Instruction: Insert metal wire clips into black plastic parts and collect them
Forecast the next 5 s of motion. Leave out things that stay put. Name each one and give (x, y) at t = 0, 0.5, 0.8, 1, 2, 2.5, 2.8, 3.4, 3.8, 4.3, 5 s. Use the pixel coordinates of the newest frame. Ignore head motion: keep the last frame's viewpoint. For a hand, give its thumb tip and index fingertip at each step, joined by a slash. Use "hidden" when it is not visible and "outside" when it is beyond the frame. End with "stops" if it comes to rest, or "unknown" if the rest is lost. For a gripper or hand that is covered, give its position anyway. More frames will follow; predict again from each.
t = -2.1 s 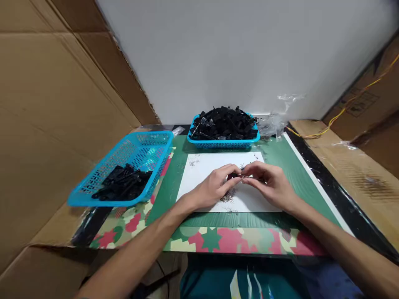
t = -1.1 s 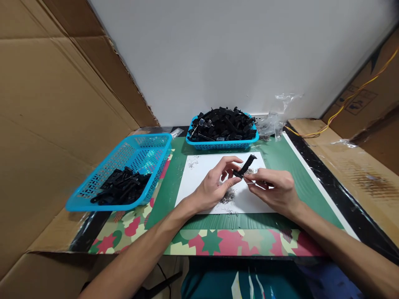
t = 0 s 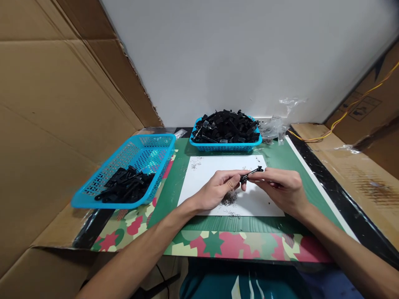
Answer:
black plastic part: (251, 174) (245, 183) (248, 187) (249, 187) (244, 189) (195, 131) (192, 133) (191, 139) hidden hidden hidden
thin metal pin: hidden hidden hidden hidden (253, 173) (281, 159) (273, 163) (271, 167) (271, 168) (263, 170) (260, 171)
left hand: (243, 175)/(253, 172) (245, 188)/(243, 183) (248, 194)/(244, 189) (248, 195)/(245, 192) (246, 193)/(244, 192) (195, 135)/(194, 136) (191, 137)/(190, 138) (190, 143)/(191, 142) (170, 139)/(175, 130) (155, 177)/(144, 179) (142, 161)/(138, 165)
right hand: (255, 179)/(248, 180) (253, 184)/(249, 186) (259, 176)/(251, 177) (257, 173)/(255, 173) (248, 181)/(250, 184) (273, 163)/(273, 167) (268, 168)/(268, 170) (267, 171)/(267, 174) (268, 172)/(267, 174) (263, 177)/(261, 180) (260, 177)/(257, 178)

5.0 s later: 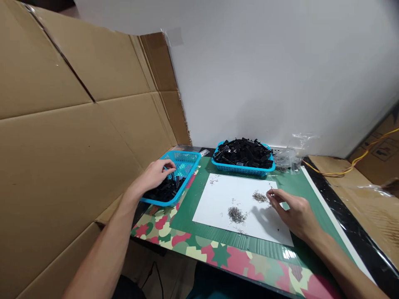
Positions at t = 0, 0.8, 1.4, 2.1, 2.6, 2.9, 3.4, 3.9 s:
black plastic part: (171, 174) (218, 169) (229, 169) (240, 170) (254, 183) stops
left hand: (180, 169)/(176, 172) (224, 161)/(225, 160) (237, 173)/(237, 167) (246, 177)/(246, 177) (264, 193)/(265, 197) (263, 193)/(263, 197) (263, 195)/(260, 199) (261, 197)/(260, 201)
right hand: (270, 197)/(268, 199) (275, 192)/(271, 192) (274, 198)/(274, 200) (273, 195)/(275, 198) (266, 191)/(268, 193) (263, 192)/(264, 193) (263, 193)/(262, 193) (261, 195)/(262, 197)

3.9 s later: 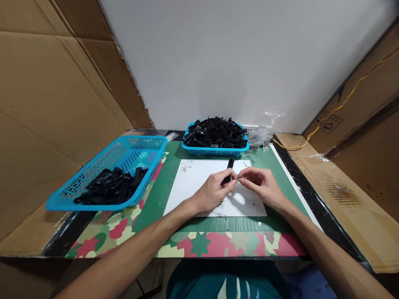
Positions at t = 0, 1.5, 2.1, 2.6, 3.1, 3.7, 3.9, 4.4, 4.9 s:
black plastic part: (229, 169) (238, 177) (237, 185) (239, 185) (239, 185) (240, 187) stops
left hand: (238, 181)/(236, 185) (238, 188)/(240, 180) (239, 192)/(239, 187) (240, 193)/(239, 190) (240, 193)/(239, 192) (240, 196)/(238, 193) stops
right hand: (238, 180)/(238, 180) (248, 174)/(251, 176) (246, 179)/(247, 183) (247, 183)/(246, 185) (246, 182)/(245, 188) (250, 170)/(252, 172) (245, 172)/(249, 176) stops

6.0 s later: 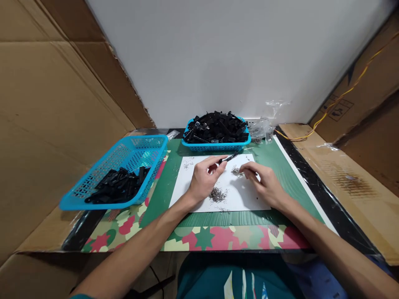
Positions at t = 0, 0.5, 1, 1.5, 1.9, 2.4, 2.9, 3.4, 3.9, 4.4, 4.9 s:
black plastic part: (226, 159) (214, 160) (216, 162) (214, 162) (223, 161) (232, 172) (230, 173) (232, 172) (239, 165) stops
left hand: (227, 162)/(229, 158) (223, 161)/(224, 159) (223, 163)/(225, 161) (222, 162)/(224, 161) (226, 166)/(228, 165) (238, 176)/(236, 175) (240, 174)/(239, 176) (239, 178)/(237, 177) (236, 175)/(235, 167) (236, 178)/(235, 177) (236, 178)/(236, 178)
right hand: (245, 170)/(240, 174) (231, 189)/(230, 191) (234, 185)/(233, 187) (234, 187)/(233, 192) (236, 179)/(235, 181) (238, 176)/(236, 176) (242, 175)/(235, 173) (241, 178)/(240, 181) (245, 177)/(239, 176) (249, 177)/(242, 180) (246, 182)/(241, 188)

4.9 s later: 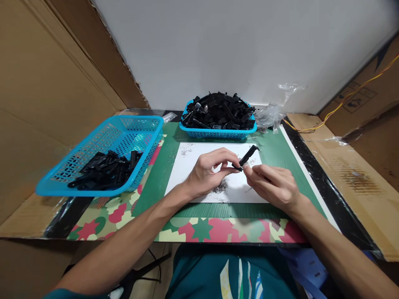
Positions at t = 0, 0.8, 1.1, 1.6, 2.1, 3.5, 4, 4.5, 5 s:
black plastic part: (247, 156) (245, 159) (246, 164) (244, 173) (244, 176) (218, 133) (204, 120) (197, 112) (193, 108)
thin metal pin: hidden hidden hidden hidden (258, 155) (279, 146) (261, 156) (258, 157) (256, 159)
left hand: (239, 169)/(240, 169) (238, 167)/(236, 164) (241, 168)/(238, 166) (239, 176)/(238, 171) (239, 180)/(239, 175) (212, 136)/(210, 136) (200, 120)/(200, 119) (192, 112)/(191, 109) (195, 108)/(196, 107)
right hand: (250, 174)/(244, 180) (254, 169)/(241, 170) (256, 166)/(246, 169) (254, 168)/(244, 165) (248, 161)/(252, 161) (270, 149)/(268, 151) (258, 160)/(255, 161) (256, 161)/(252, 163) (254, 162)/(251, 165)

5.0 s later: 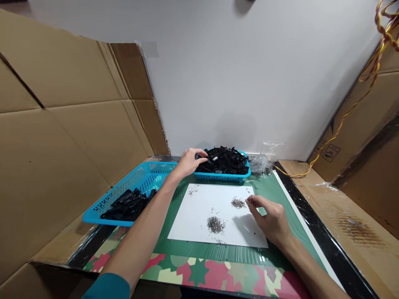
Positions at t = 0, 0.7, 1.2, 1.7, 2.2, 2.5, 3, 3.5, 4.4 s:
black plastic part: hidden hidden hidden hidden (147, 178) (176, 162) (211, 181) (209, 187) (220, 190)
left hand: (207, 158)/(208, 157) (207, 159)/(209, 157) (184, 155)/(185, 153) (162, 193)/(154, 193) (152, 176)/(153, 173) (175, 156)/(178, 151) (215, 172)/(216, 169) (215, 176)/(219, 176) (227, 182)/(233, 181)
right hand: (250, 201)/(248, 204) (249, 203)/(247, 206) (253, 202)/(246, 196) (249, 205)/(244, 205) (242, 211)/(238, 213) (231, 219)/(227, 224) (230, 218)/(228, 221) (230, 221)/(230, 222) (240, 194)/(242, 196)

